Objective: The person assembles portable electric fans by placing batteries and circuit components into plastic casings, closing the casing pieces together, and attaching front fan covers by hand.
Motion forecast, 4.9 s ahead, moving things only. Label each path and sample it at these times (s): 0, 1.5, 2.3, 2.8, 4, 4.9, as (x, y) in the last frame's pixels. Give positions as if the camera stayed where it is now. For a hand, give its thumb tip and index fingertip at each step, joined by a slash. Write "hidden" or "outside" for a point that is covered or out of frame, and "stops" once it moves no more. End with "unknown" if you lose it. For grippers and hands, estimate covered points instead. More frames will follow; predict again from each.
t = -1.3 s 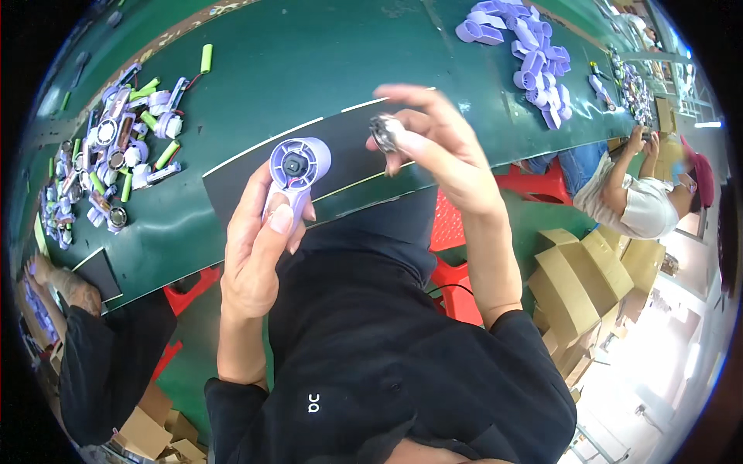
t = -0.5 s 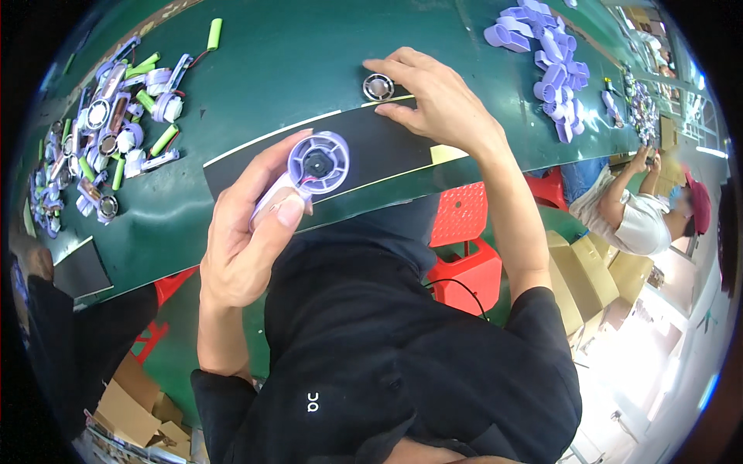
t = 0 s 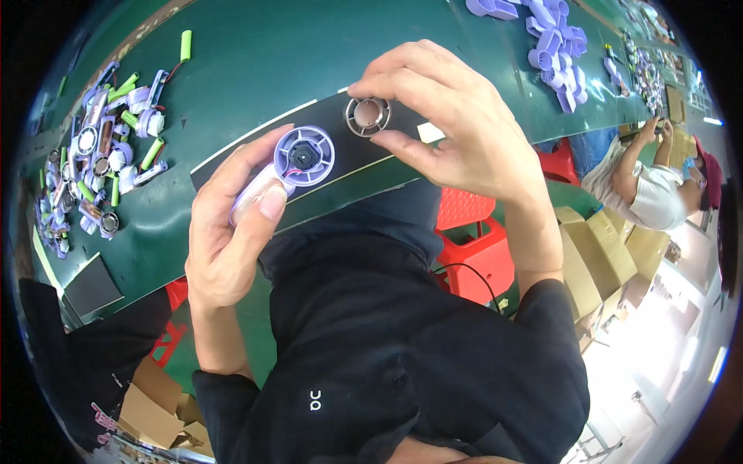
purple handheld fan body: (286, 172) (305, 217) (375, 214) (425, 237) (387, 168) (324, 151)
round metallic fan cover: (368, 114) (353, 215) (421, 233) (463, 260) (393, 135) (313, 130)
left hand: (278, 191)/(288, 138) (326, 234)/(333, 172) (373, 218)/(350, 165) (416, 244)/(408, 184) (330, 151)/(387, 126) (363, 201)/(302, 107)
right hand: (389, 128)/(367, 92) (386, 222)/(356, 201) (501, 168)/(359, 146) (546, 180)/(432, 178) (542, 76)/(372, 86) (389, 201)/(352, 139)

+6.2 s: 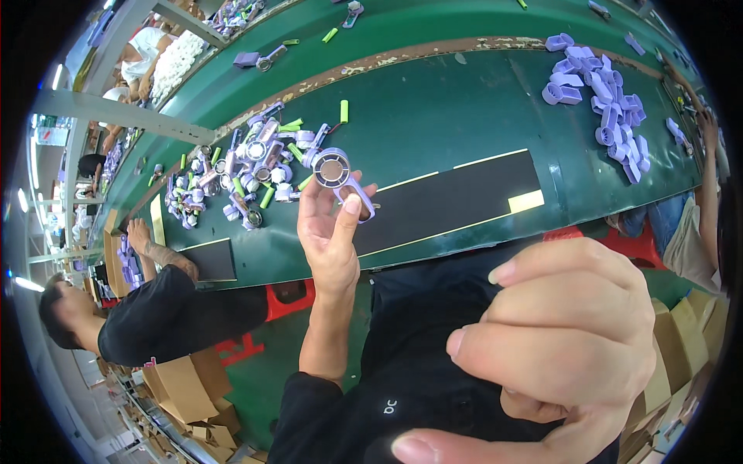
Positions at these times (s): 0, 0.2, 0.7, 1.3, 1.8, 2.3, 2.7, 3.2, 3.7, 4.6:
purple handheld fan body: (342, 183) (330, 171) (285, 39) (265, 42) hidden hidden hidden hidden hidden hidden
round metallic fan cover: (331, 169) (317, 158) (292, 29) hidden hidden hidden hidden hidden hidden hidden
fan circuit assembly with green battery: (352, 14) (352, 14) (352, 14) outside (481, 105) (562, 170) (569, 175) (536, 166) (527, 166) (521, 181)
fan circuit assembly with green battery: (271, 58) (271, 58) (294, 45) (304, 41) (366, 107) (359, 125) (354, 139) stops
purple plastic fan casing: hidden hidden hidden hidden (552, 92) (552, 92) (523, 75) (402, 196) (418, 201) (434, 174)
left hand: (354, 199)/(333, 169) (337, 186)/(317, 159) (295, 40)/(284, 42) (304, 49)/(296, 46) (344, 123)/(352, 112) (548, 103)/(539, 78) (517, 87)/(502, 58) (391, 211)/(382, 185) (406, 212)/(394, 184) (418, 174)/(436, 155)
right hand: (444, 410)/(427, 433) (421, 412)/(407, 426) (411, 46)/(393, 33) (399, 10)/(399, 8) (484, 144)/(490, 125) (518, 194)/(532, 175) (538, 187)/(553, 168) (522, 173)/(539, 162) (527, 167)/(549, 157) (540, 165)/(541, 166)

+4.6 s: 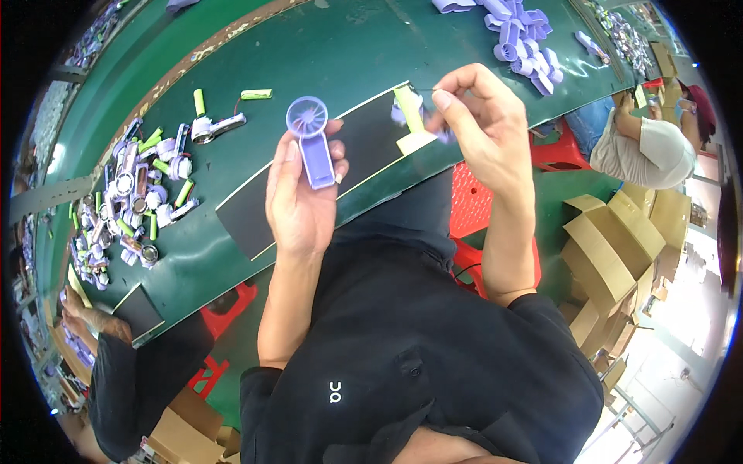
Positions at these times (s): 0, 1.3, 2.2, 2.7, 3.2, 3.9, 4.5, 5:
fan circuit assembly with green battery: (418, 119) (336, 151) (335, 152) (347, 160) (331, 189) (333, 204) (354, 202) (356, 224)
purple plastic fan casing: (311, 139) (341, 136) (339, 139) (353, 140) (289, 145) (314, 151) (324, 152) (331, 182)
black foam pad sheet: (346, 157) (346, 157) (346, 157) (346, 157) (346, 157) (348, 145) (347, 147) (353, 184)
left hand: (291, 145)/(308, 116) (349, 162)/(320, 114) (344, 162)/(333, 117) (363, 176)/(329, 119) (304, 170)/(298, 133) (312, 182)/(321, 146) (332, 178)/(329, 136) (338, 210)/(332, 168)
right hand: (438, 97)/(439, 98) (368, 158)/(376, 157) (365, 202)/(349, 177) (385, 183)/(366, 170) (421, 157)/(425, 147) (423, 97)/(421, 78) (420, 99)/(407, 84) (442, 162)/(438, 146)

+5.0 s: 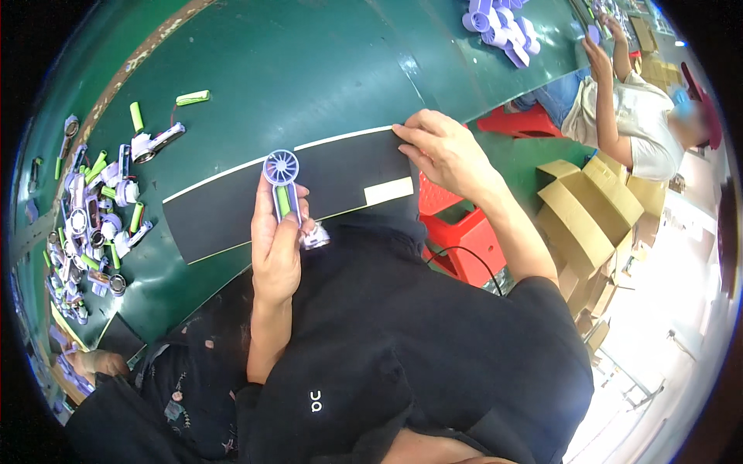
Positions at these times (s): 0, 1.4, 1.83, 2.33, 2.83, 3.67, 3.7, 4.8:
fan circuit assembly with green battery: (312, 235) (371, 201) (375, 202) (376, 202) (377, 200) hidden hidden (359, 209)
purple plastic fan casing: (283, 184) (354, 144) (360, 145) (353, 144) (342, 143) (346, 145) (346, 146) (340, 152)
black foam pad sheet: (308, 183) (304, 189) (305, 193) (287, 183) stops
small black foam strip: hidden hidden (419, 158) (367, 177) (358, 179) hidden hidden hidden
left hand: (293, 215)/(283, 169) (358, 175)/(339, 125) (361, 179)/(340, 127) (361, 184)/(341, 122) (355, 188)/(325, 130) (353, 177)/(329, 138) (352, 175)/(330, 136) (334, 180)/(320, 133)
right hand: (405, 149)/(400, 131) (406, 157)/(400, 135) (435, 165)/(438, 155) (383, 169)/(387, 166) (359, 168)/(363, 167) (355, 172)/(360, 163) (353, 171)/(359, 163) (337, 167)/(339, 133)

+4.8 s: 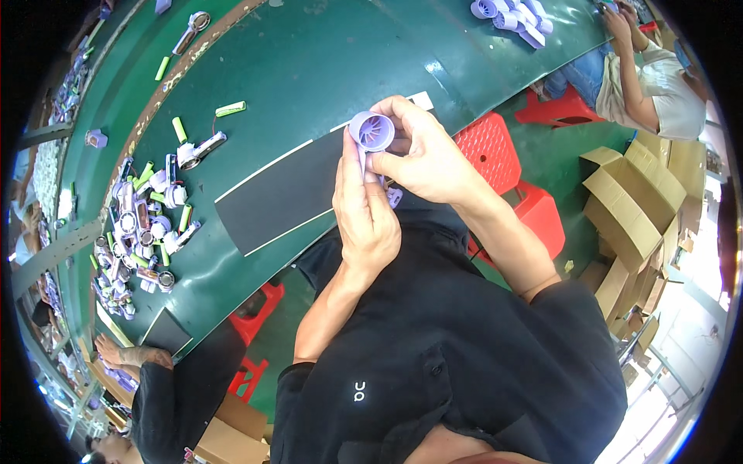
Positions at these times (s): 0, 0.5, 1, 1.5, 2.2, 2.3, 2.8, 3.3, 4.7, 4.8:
fan circuit assembly with green battery: (394, 195) (390, 203) (386, 185) (394, 170) (381, 156) (385, 159) (394, 158) (393, 176) (428, 196) (434, 203)
purple plastic fan casing: (370, 143) (357, 147) (337, 148) (357, 154) (352, 151) (356, 153) (361, 156) (358, 164) (411, 176) (411, 183)
small black foam strip: hidden (363, 164) (341, 164) (369, 170) (367, 167) (373, 171) (374, 176) (376, 181) hidden hidden
left hand: (367, 170)/(349, 127) (364, 173)/(359, 127) (353, 176)/(335, 136) (357, 180)/(346, 125) (377, 202)/(342, 125) (375, 203)/(341, 128) (381, 201)/(326, 134) (375, 212)/(334, 137) (399, 201)/(372, 132) (406, 207)/(388, 133)
right hand: (368, 156)/(367, 126) (424, 127)/(413, 108) (405, 183)/(389, 154) (408, 172)/(402, 105) (399, 150)/(390, 96) (398, 155)/(388, 105) (397, 160)/(388, 108) (397, 160)/(387, 108) (400, 123)/(383, 93) (416, 98)/(382, 124)

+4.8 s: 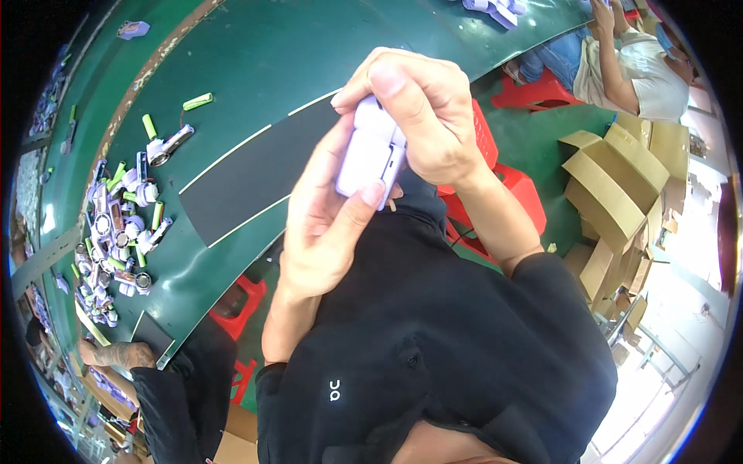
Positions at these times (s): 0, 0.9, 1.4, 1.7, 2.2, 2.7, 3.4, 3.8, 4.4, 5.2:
fan circuit assembly with green battery: (394, 168) (357, 143) (283, 135) (195, 152) (114, 56) outside outside outside hidden hidden
fan circuit assembly with green battery: (169, 145) (169, 145) (169, 145) (169, 145) (169, 145) (164, 143) (288, 75) (320, 56) (338, 51) (328, 57)
purple plastic fan casing: (370, 151) (354, 148) (305, 137) (201, 145) (114, 60) (135, 16) outside outside hidden hidden
purple plastic fan casing: hidden hidden hidden hidden hidden hidden hidden outside (252, 39) (243, 169)
left hand: (375, 187)/(356, 113) (343, 159)/(366, 142) (298, 163)/(328, 129) (224, 166)/(229, 137) (129, 61)/(128, 64) (140, 8)/(116, 35) outside outside (226, 37)/(232, 24) (225, 158)/(230, 126)
right hand: (379, 71)/(348, 102) (309, 74)/(341, 116) (354, 18)/(343, 65) (421, 82)/(419, 88) (362, 83)/(371, 37) (197, 162)/(177, 145) (357, 44)/(346, 37) (379, 24)/(394, 51) (352, 26)/(356, 24) (340, 31)/(342, 26)

